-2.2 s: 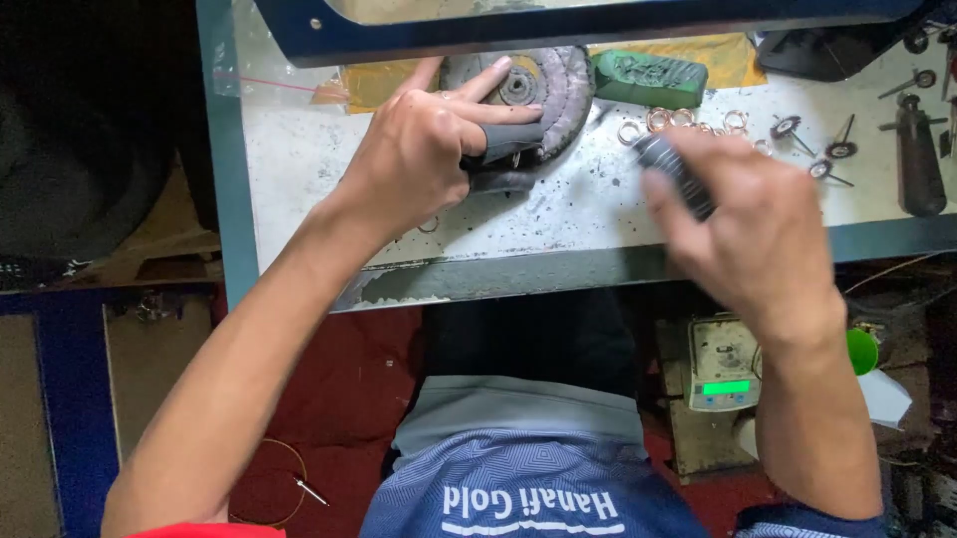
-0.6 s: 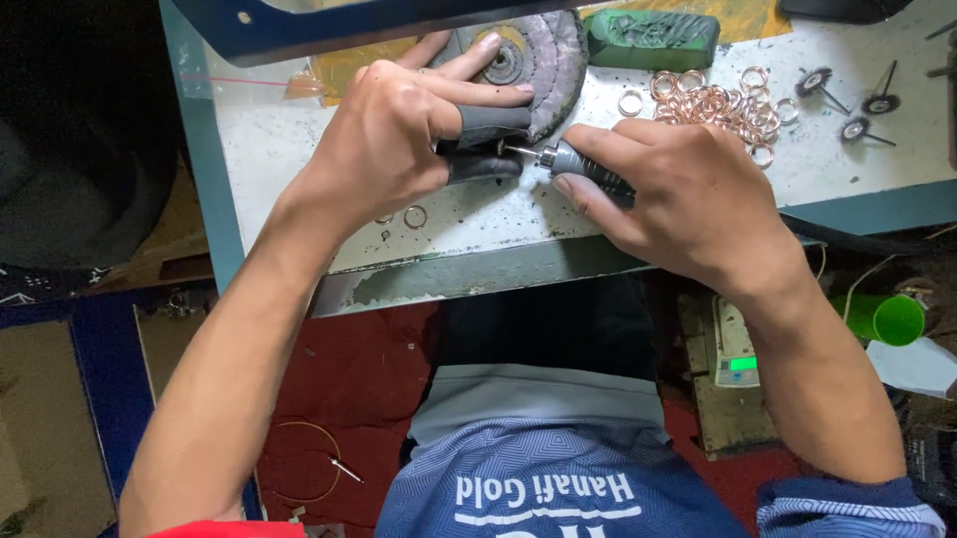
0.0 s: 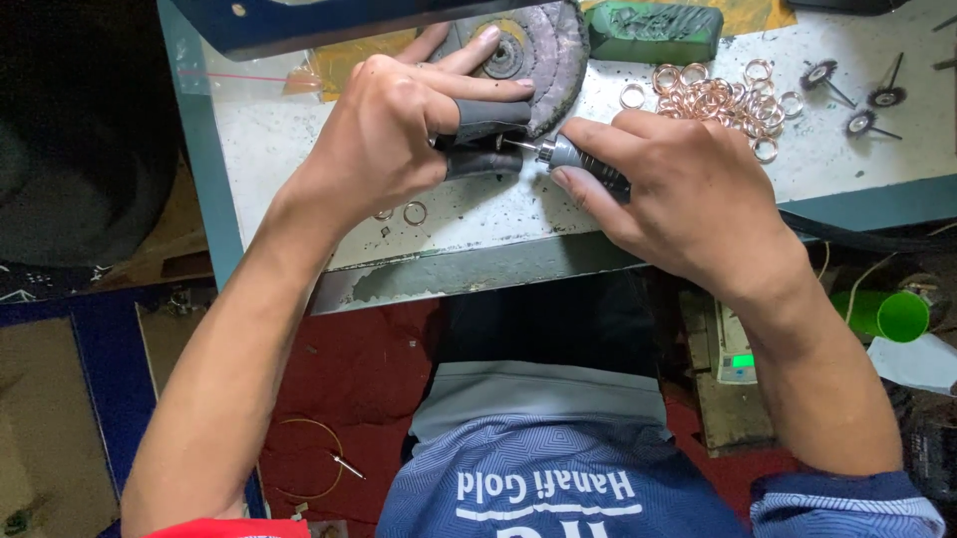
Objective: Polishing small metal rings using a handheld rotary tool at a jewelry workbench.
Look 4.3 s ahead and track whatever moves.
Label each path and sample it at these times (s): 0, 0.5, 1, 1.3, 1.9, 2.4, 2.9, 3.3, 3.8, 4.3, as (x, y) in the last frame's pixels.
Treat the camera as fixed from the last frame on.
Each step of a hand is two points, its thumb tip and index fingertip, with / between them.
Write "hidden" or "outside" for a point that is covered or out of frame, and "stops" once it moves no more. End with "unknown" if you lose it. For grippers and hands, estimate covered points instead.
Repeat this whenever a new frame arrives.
handheld rotary tool: (589, 163) (592, 162) (589, 164) (591, 160) (590, 160) (633, 172) (697, 126) (638, 97) (621, 122) (555, 103)
small rose-gold ring: (498, 143) (498, 143) (498, 143) (498, 144) (499, 143) (500, 144) (478, 162) (398, 162) hidden hidden
left hand: (481, 147)/(509, 142) (463, 148)/(479, 166) (482, 151)/(505, 145) (462, 152)/(487, 162) (441, 153)/(455, 178) (426, 153)/(454, 183) (412, 141)/(453, 189) (421, 199)/(397, 162) (429, 218)/(406, 129) (469, 152)/(490, 132)
right hand: (563, 174)/(567, 126) (564, 174)/(565, 122) (561, 175)/(564, 126) (562, 172)/(566, 123) (562, 169)/(566, 122) (606, 183)/(614, 135) (664, 136)/(699, 79) (619, 117)/(655, 85) (595, 128)/(625, 82) (528, 143)/(536, 88)

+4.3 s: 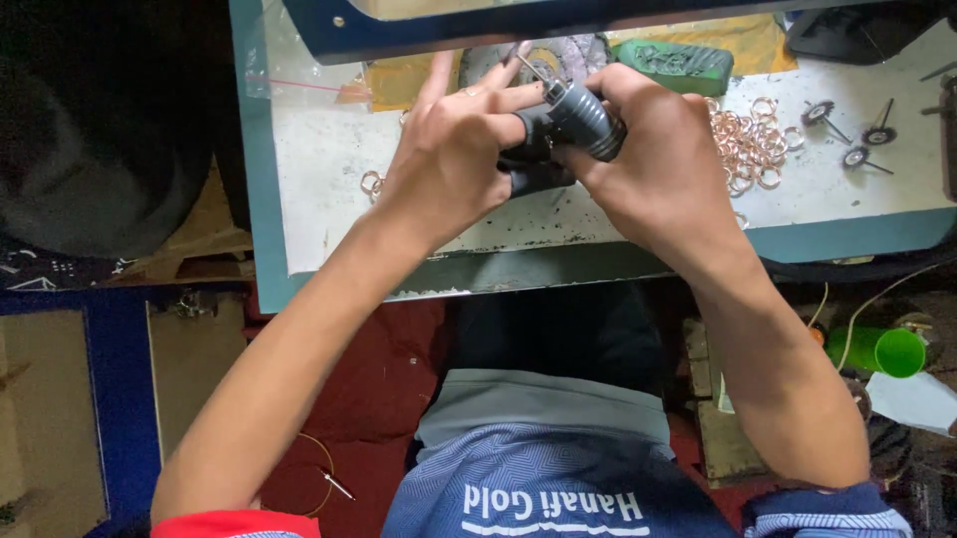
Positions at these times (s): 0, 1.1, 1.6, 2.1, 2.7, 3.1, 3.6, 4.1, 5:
handheld rotary tool: (586, 121) (754, 113) (651, 183) (607, 180) stops
left hand: (501, 163)/(523, 145) (476, 156)/(481, 193) (476, 156)/(489, 182) (530, 166)/(537, 149) (529, 163)/(512, 166) (533, 162)/(542, 153) (498, 146)/(492, 172) (520, 160)/(526, 162) (511, 157)/(514, 164)
right hand: (560, 155)/(569, 107) (729, 105)/(763, 74) (622, 195)/(631, 144) (580, 188)/(593, 140) (587, 187)/(594, 145) (589, 189)/(595, 140) stops

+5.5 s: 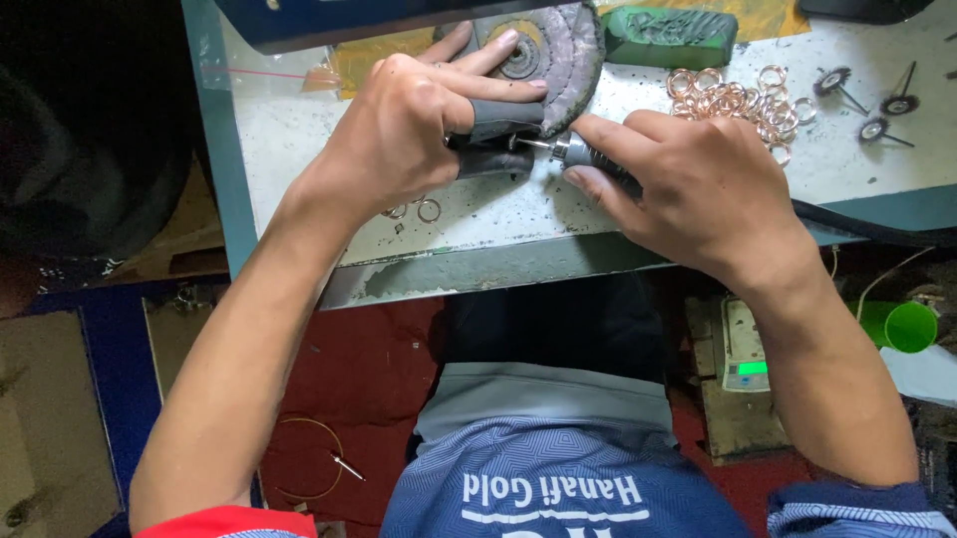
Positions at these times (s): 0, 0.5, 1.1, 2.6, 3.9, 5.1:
handheld rotary tool: (601, 161) (600, 163) (726, 126) (679, 101) (556, 78) (751, 92)
left hand: (501, 144)/(499, 152) (480, 139)/(483, 162) (427, 137)/(430, 178) (386, 210)/(357, 119) (465, 156)/(486, 156) (442, 145)/(435, 186)
right hand: (577, 176)/(584, 120) (575, 176)/(581, 120) (680, 133)/(720, 79) (668, 132)/(710, 103) (520, 133)/(531, 106) (723, 93)/(765, 53)

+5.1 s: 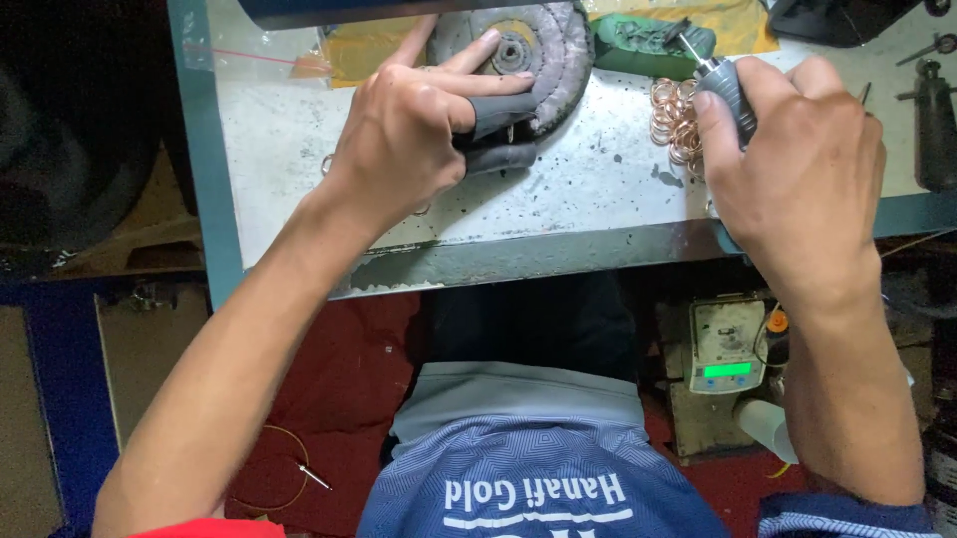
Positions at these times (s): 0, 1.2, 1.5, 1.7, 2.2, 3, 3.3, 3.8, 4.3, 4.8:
handheld rotary tool: (728, 99) (591, 165) (591, 164) (590, 165) (593, 163) (592, 160) (590, 158) (591, 159) (590, 158) (620, 159)
left hand: (435, 136)/(430, 175) (424, 126)/(433, 170) (435, 124)/(444, 171) (431, 122)/(440, 166) (435, 123)/(441, 166) (441, 132)/(448, 167) (437, 128)/(442, 167) (440, 122)/(466, 159) (442, 124)/(460, 165) (433, 128)/(428, 169)
right hand: (704, 98)/(741, 64) (567, 173)/(585, 128) (568, 174)/(584, 128) (566, 175)/(583, 129) (567, 170)/(584, 127) (568, 169)/(582, 127) (569, 169)/(583, 122) (568, 169)/(583, 123) (568, 170)/(583, 122) (593, 174)/(609, 128)

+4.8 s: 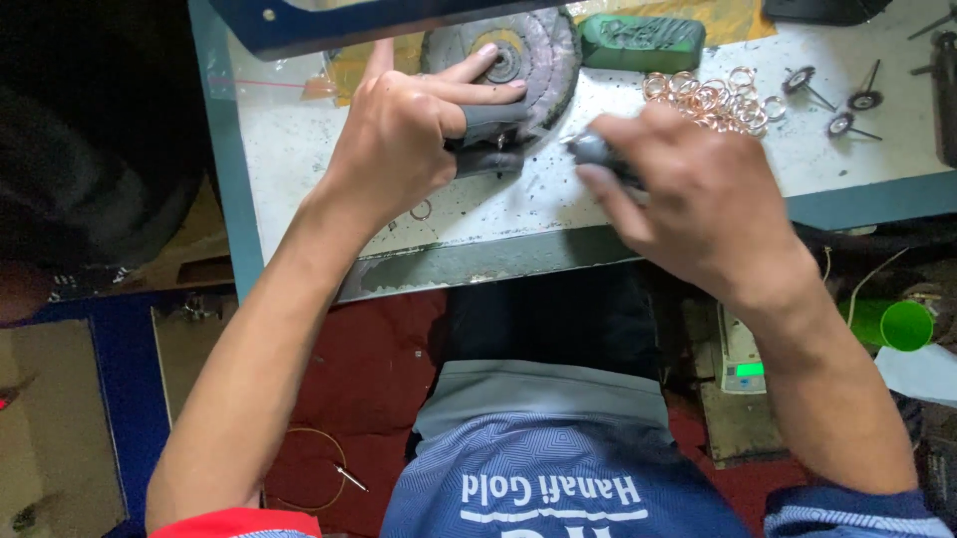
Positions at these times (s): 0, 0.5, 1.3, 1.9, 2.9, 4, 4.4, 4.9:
handheld rotary tool: (607, 157) (702, 131) (562, 169) (559, 170) (642, 189) (694, 161) (713, 143) (686, 164)
left hand: (429, 138)/(421, 177) (433, 132)/(445, 198) (421, 132)/(457, 179) (433, 120)/(423, 180) (420, 125)/(418, 193) (448, 175)/(433, 154) (314, 209)/(333, 243) (318, 238)/(304, 206)
right hand: (582, 173)/(595, 128) (679, 137)/(690, 84) (547, 182)/(566, 141) (547, 185)/(562, 145) (621, 193)/(638, 146) (664, 169)/(686, 116) (679, 155)/(699, 87) (671, 180)/(695, 139)

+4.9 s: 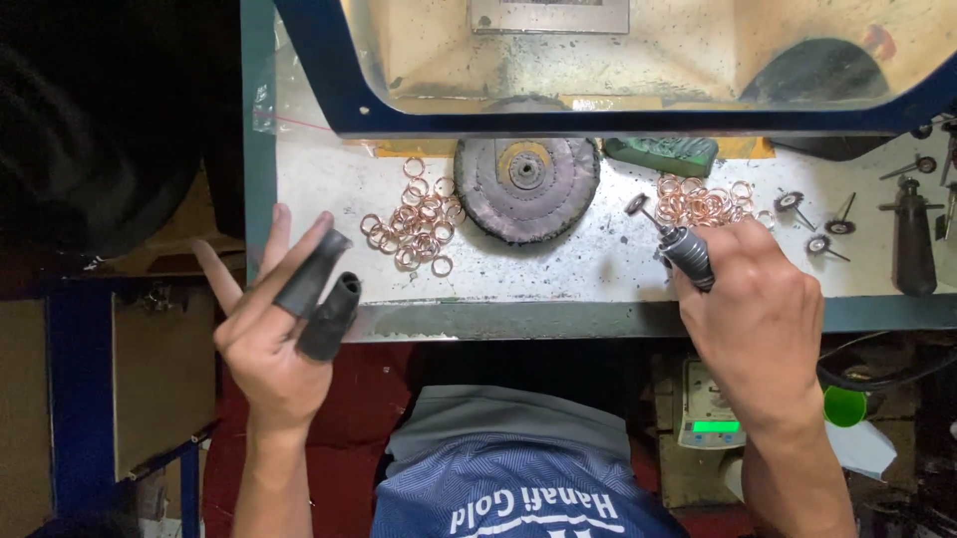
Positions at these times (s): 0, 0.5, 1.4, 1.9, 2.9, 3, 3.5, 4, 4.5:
handheld rotary tool: (689, 257) (681, 243) (676, 250) (677, 235) (568, 214) (566, 217) (563, 228) (717, 230) (735, 207)
small rose-gold ring: hidden hidden hidden hidden (532, 216) (529, 222) (528, 233) (528, 243) (526, 243)
left hand: (358, 292)/(344, 256) (422, 303)/(403, 275) (441, 333)/(424, 295) (477, 320)/(456, 284) (518, 260)/(496, 222) (494, 247)/(510, 203) (483, 243)/(505, 264) (466, 243)/(483, 288) (470, 250)/(465, 287)
right hand: (675, 268)/(699, 237) (666, 247)/(698, 240) (648, 241)/(665, 228) (663, 227)/(672, 211) (544, 223)/(570, 223) (538, 227)/(572, 237) (533, 245)/(561, 265) (682, 227)/(733, 205) (713, 201)/(747, 180)

